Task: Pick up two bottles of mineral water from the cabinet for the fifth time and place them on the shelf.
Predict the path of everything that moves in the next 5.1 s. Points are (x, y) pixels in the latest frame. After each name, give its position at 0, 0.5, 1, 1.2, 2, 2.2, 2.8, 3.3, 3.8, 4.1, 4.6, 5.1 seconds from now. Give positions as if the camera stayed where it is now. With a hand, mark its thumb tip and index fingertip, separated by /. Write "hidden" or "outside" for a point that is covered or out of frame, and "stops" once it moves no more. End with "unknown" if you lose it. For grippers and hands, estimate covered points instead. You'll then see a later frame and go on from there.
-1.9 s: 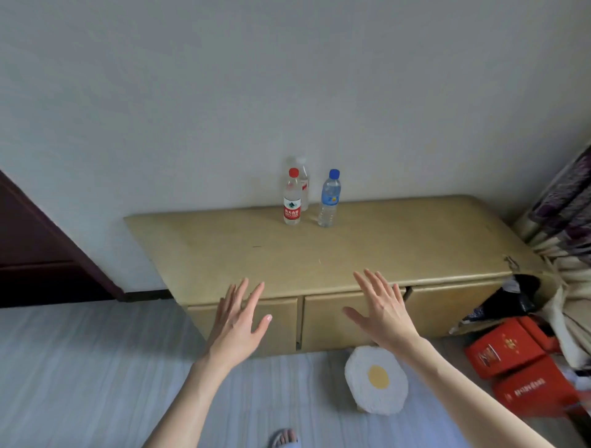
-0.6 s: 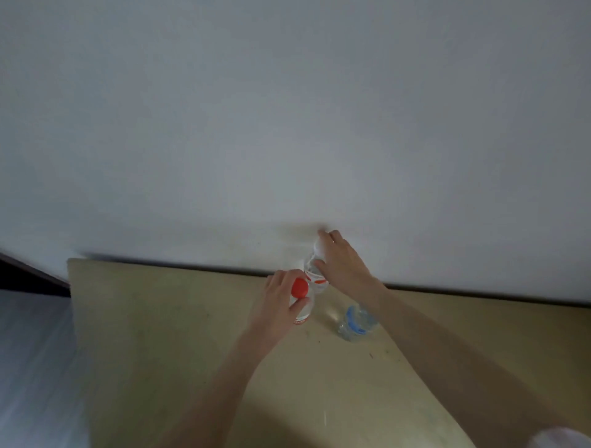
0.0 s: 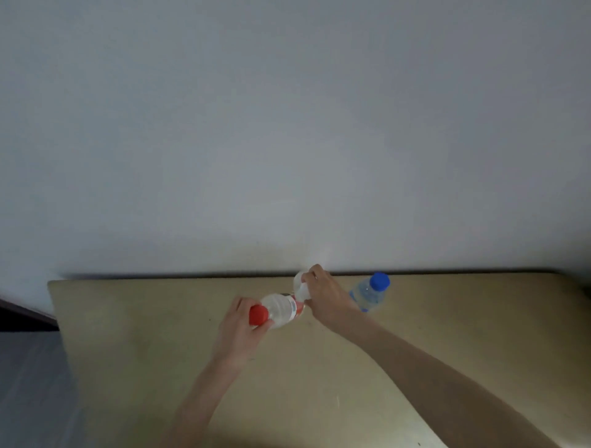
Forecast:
red-capped water bottle: (277, 309) (283, 377) outside outside hidden hidden hidden hidden hidden hidden hidden hidden
white-capped water bottle with red and white label: (301, 288) (332, 395) outside hidden hidden hidden hidden hidden hidden hidden hidden hidden
left hand: (270, 322)/(257, 309) (287, 407)/(290, 380) outside unknown
right hand: (311, 295)/(305, 279) (341, 433)/(358, 407) outside unknown

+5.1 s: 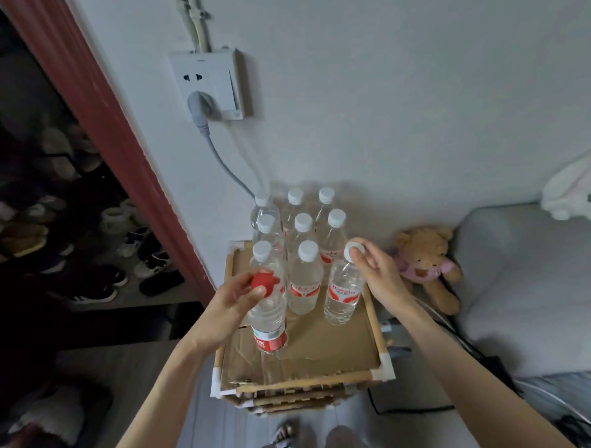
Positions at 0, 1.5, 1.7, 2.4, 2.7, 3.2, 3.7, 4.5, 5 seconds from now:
red-capped water bottle: (267, 315) (277, 319) (281, 320) (282, 326) (282, 326) (282, 329) (276, 315) (268, 310) (266, 310)
white-capped water bottle with red and white label: (344, 286) (351, 282) (351, 284) (348, 286) (349, 286) (349, 285) (339, 275) stops
left hand: (272, 289)/(277, 273) (266, 292)/(277, 275) (276, 292)/(278, 272) (269, 292)/(276, 268) (276, 291)/(273, 271) (279, 298)/(274, 272) (271, 298)/(281, 277) (286, 336)/(263, 315) (284, 336)/(265, 314)
right hand: (346, 251)/(341, 247) (349, 265)/(357, 246) (351, 265)/(347, 241) (349, 269)/(348, 249) (349, 269)/(347, 246) (347, 273)/(348, 245) (337, 268)/(336, 244) (324, 306)/(333, 285) (326, 303)/(334, 286)

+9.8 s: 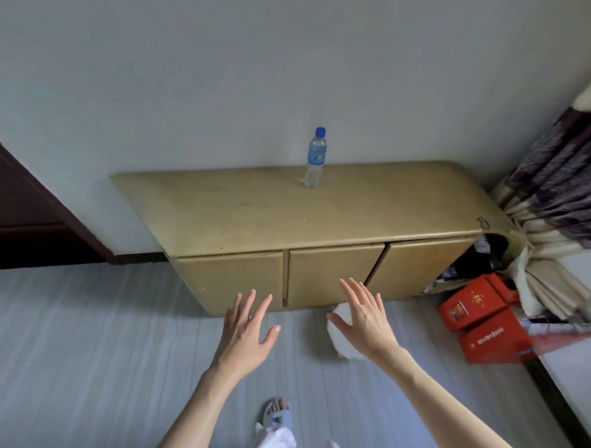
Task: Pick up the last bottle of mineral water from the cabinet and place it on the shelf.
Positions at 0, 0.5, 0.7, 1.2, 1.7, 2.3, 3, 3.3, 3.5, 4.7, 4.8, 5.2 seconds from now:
blue-capped water bottle: (316, 159) (316, 159) (316, 159) (317, 151) (314, 161) (350, 206) outside hidden hidden hidden hidden hidden
left hand: (276, 326)/(268, 291) (281, 231)/(277, 215) (280, 218)/(278, 205) (278, 217)/(272, 203) (275, 219)/(272, 204) (292, 203)/(301, 199) (411, 433)/(462, 436) outside unknown
right hand: (331, 310)/(343, 276) (319, 207)/(330, 196) (317, 178)/(326, 171) (306, 151)/(320, 145) (308, 156)/(313, 155) (353, 193)/(356, 193) outside unknown

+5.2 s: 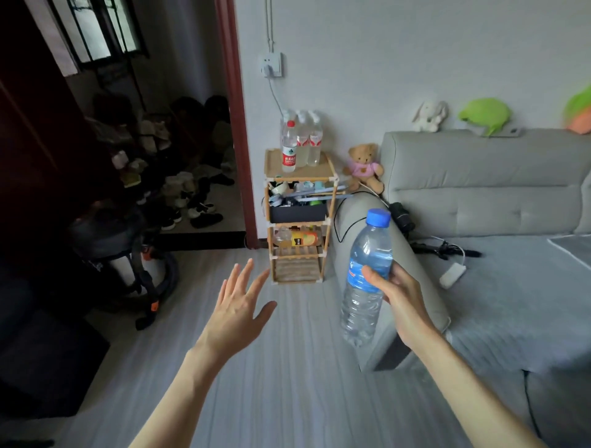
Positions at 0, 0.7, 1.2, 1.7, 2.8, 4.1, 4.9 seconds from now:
blue-capped water bottle: (367, 278) (332, 161) (319, 142) (307, 141) (305, 149) stops
left hand: (275, 300)/(267, 263) (285, 179)/(281, 163) (282, 159)/(277, 157) (282, 166)/(279, 167) (281, 165)/(278, 167) (294, 157)/(284, 157) (291, 157)/(284, 154)
right hand: (360, 271)/(361, 261) (326, 155)/(329, 155) (314, 139)/(318, 138) (301, 143)/(308, 138) (298, 155)/(307, 152) stops

